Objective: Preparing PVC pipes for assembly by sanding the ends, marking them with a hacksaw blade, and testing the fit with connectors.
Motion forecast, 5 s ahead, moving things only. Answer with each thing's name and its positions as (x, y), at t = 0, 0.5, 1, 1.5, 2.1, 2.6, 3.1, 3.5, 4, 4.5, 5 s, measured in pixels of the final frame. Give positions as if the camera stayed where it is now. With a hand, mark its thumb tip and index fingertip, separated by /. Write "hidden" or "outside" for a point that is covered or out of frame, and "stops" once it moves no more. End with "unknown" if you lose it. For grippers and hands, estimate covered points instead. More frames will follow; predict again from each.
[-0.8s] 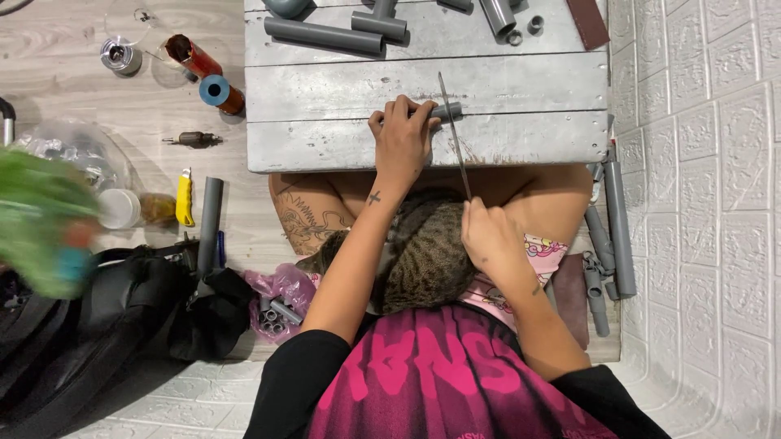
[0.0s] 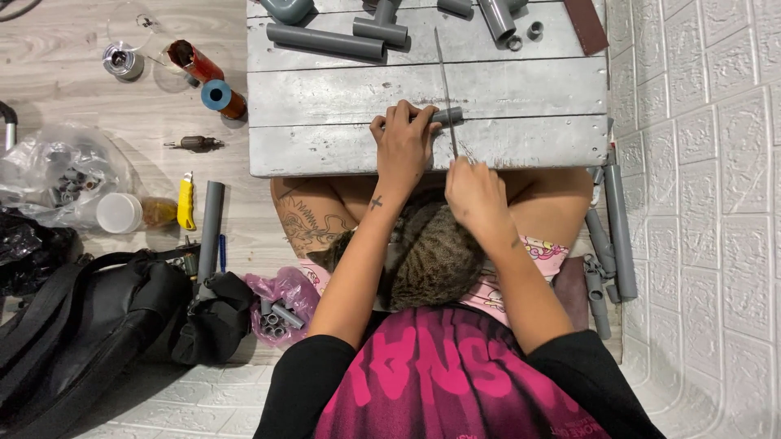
hacksaw blade: (445, 93) (456, 140) (458, 154) (453, 141) (449, 119) (445, 87) (451, 129) (454, 145) (445, 93) (447, 91) (450, 119)
right hand: (455, 164)/(461, 184) (468, 206)/(477, 221) (465, 219)/(474, 234) (462, 210)/(471, 224) (458, 192)/(465, 208) (454, 159)/(457, 181) (461, 198)/(468, 215) (460, 218)/(469, 227) (455, 165)/(460, 188) (454, 164)/(459, 186) (460, 187)/(467, 208)

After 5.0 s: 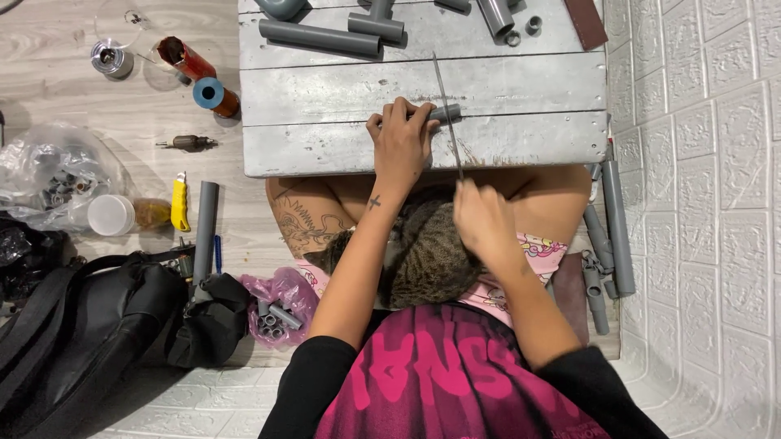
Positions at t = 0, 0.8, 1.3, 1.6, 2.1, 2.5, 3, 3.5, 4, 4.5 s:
hacksaw blade: (448, 116) (442, 75) (444, 94) (449, 125) (443, 86) (443, 95) (454, 146) (451, 138) (443, 94) (440, 73)
right hand: (458, 185)/(466, 206) (452, 150)/(458, 170) (453, 164)/(456, 185) (458, 196)/(461, 214) (451, 166)/(458, 183) (456, 165)/(457, 187) (463, 209)/(467, 230) (458, 208)/(468, 222) (452, 170)/(459, 188) (450, 146)/(454, 166)

